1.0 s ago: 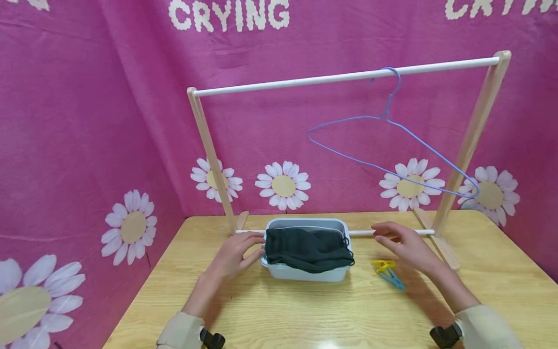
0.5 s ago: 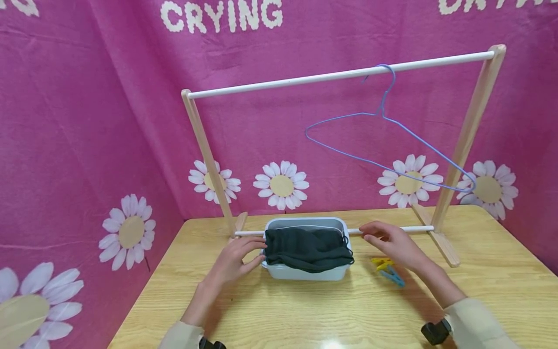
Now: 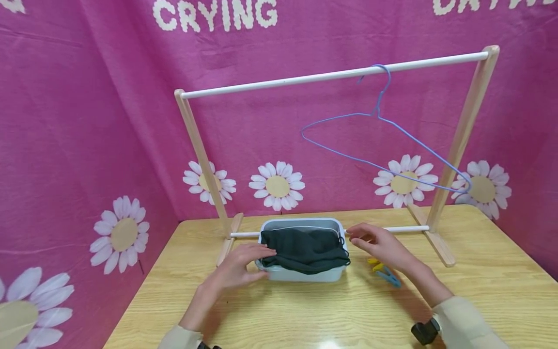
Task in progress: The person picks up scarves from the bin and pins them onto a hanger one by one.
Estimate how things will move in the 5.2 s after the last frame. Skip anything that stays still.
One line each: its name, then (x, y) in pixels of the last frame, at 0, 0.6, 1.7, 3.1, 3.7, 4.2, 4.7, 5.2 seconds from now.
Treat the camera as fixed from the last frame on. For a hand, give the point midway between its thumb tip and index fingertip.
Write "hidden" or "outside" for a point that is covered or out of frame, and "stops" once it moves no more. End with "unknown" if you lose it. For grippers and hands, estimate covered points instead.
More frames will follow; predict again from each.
dark green fringed scarf: (304, 249) (304, 249) (306, 250) (299, 239) (301, 245) stops
left hand: (276, 261) (278, 249) (286, 252) (274, 217) (282, 241) stops
right hand: (349, 234) (345, 238) (345, 237) (345, 239) (343, 238) (344, 237) (357, 218) (382, 197)

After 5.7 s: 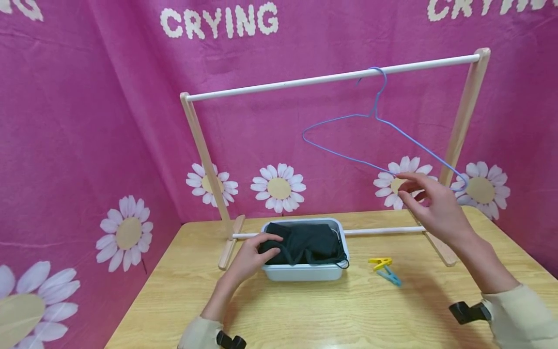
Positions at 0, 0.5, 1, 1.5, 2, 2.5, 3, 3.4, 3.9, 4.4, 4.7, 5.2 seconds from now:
dark green fringed scarf: (302, 243) (303, 244) (303, 243) (302, 243) (302, 243) (300, 238) (302, 235) (304, 235) (304, 236) (305, 234) (307, 231) (309, 221)
blue wire hanger: (378, 142) (378, 142) (378, 142) (376, 143) (377, 141) (373, 135) (353, 155) (348, 162) (338, 169) (330, 176) (325, 182) (312, 195)
left hand: (285, 241) (286, 243) (286, 243) (286, 242) (286, 238) (288, 218) (299, 211) (302, 211) (303, 212) (304, 210) (305, 204) (298, 180)
right hand: (396, 185) (418, 167) (421, 169) (428, 171) (427, 172) (426, 173) (406, 193) (404, 204) (396, 212) (391, 211) (386, 214) (379, 222)

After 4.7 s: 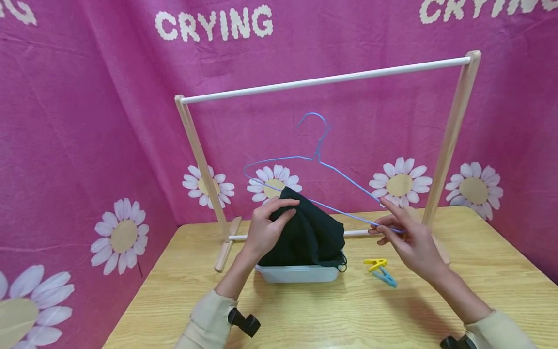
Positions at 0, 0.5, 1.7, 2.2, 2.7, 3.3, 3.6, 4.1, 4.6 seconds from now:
dark green fringed scarf: (302, 233) (304, 223) (298, 217) (303, 247) (314, 250) (308, 246) (309, 249) (308, 247) (316, 241)
blue wire hanger: (320, 183) (308, 197) (290, 198) (293, 216) (305, 210) (295, 210) (308, 204) (302, 201) (299, 200)
left hand: (300, 206) (293, 181) (269, 156) (303, 197) (311, 231) (341, 203) (336, 223) (326, 228) (331, 192)
right hand: (380, 215) (373, 223) (362, 230) (374, 221) (387, 215) (376, 216) (386, 212) (372, 209) (370, 210)

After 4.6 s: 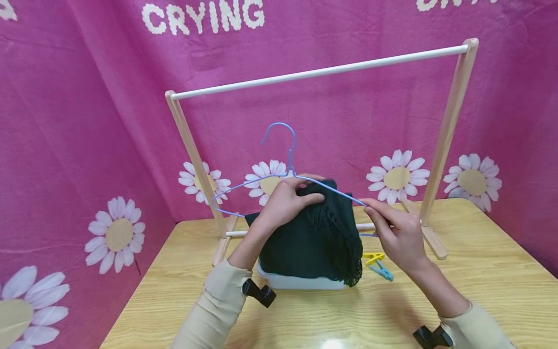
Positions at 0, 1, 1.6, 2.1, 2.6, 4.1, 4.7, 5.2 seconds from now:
dark green fringed scarf: (310, 238) (309, 252) (315, 243) (318, 248) (321, 248) (315, 248) stops
blue wire hanger: (292, 197) (287, 200) (304, 183) (309, 185) (316, 185) (302, 191) stops
left hand: (325, 187) (332, 210) (294, 210) (289, 214) (258, 198) (246, 211) (244, 213) (245, 216)
right hand: (364, 206) (364, 205) (380, 194) (387, 193) (394, 192) (402, 201) (380, 237) (372, 260)

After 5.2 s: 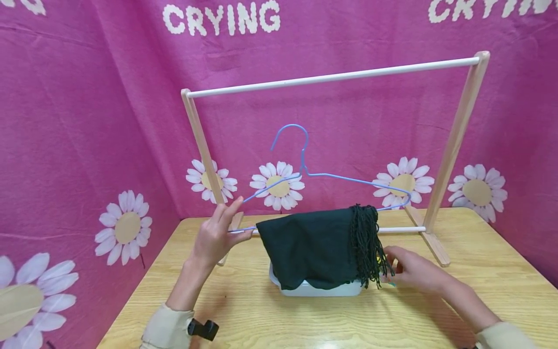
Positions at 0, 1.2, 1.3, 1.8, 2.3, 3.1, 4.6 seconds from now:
dark green fringed scarf: (321, 247) (322, 248) (323, 247) (324, 241) (330, 224) (342, 235) (351, 245)
blue wire hanger: (308, 192) (311, 192) (311, 191) (319, 187) (326, 167) (349, 171) (364, 184)
teal clothespin: (389, 277) (393, 244) (394, 239) (388, 219) (362, 197) (322, 193) (301, 210)
left hand: (254, 215) (256, 214) (257, 214) (262, 211) (266, 197) (282, 199) (290, 205)
right hand: (377, 264) (388, 239) (390, 235) (382, 216) (361, 195) (325, 188) (302, 200)

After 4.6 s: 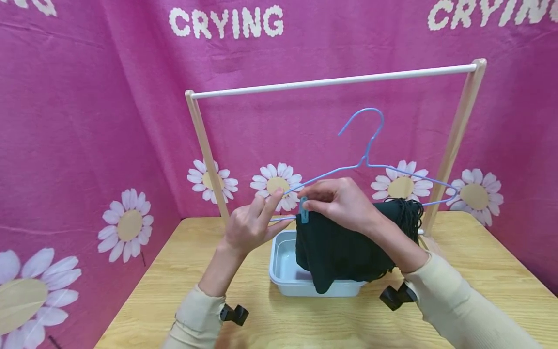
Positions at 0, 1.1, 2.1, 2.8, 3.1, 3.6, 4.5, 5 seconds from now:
dark green fringed scarf: (350, 244) (328, 235) (310, 233) (309, 237) (309, 240) (308, 241) (314, 243) (316, 243)
blue wire hanger: (364, 185) (328, 175) (303, 173) (301, 177) (301, 180) (302, 183) (309, 185) (311, 184)
teal clothespin: (303, 209) (273, 202) (253, 203) (251, 206) (251, 208) (250, 209) (258, 212) (260, 212)
yellow clothespin: (378, 263) (378, 263) (378, 263) (378, 263) (376, 263) (376, 263) (391, 221) (388, 204)
left hand: (291, 205) (263, 197) (244, 198) (240, 201) (240, 202) (240, 204) (247, 207) (249, 207)
right hand: (303, 200) (360, 205) (384, 227) (371, 245) (367, 256) (372, 257) (388, 222) (385, 204)

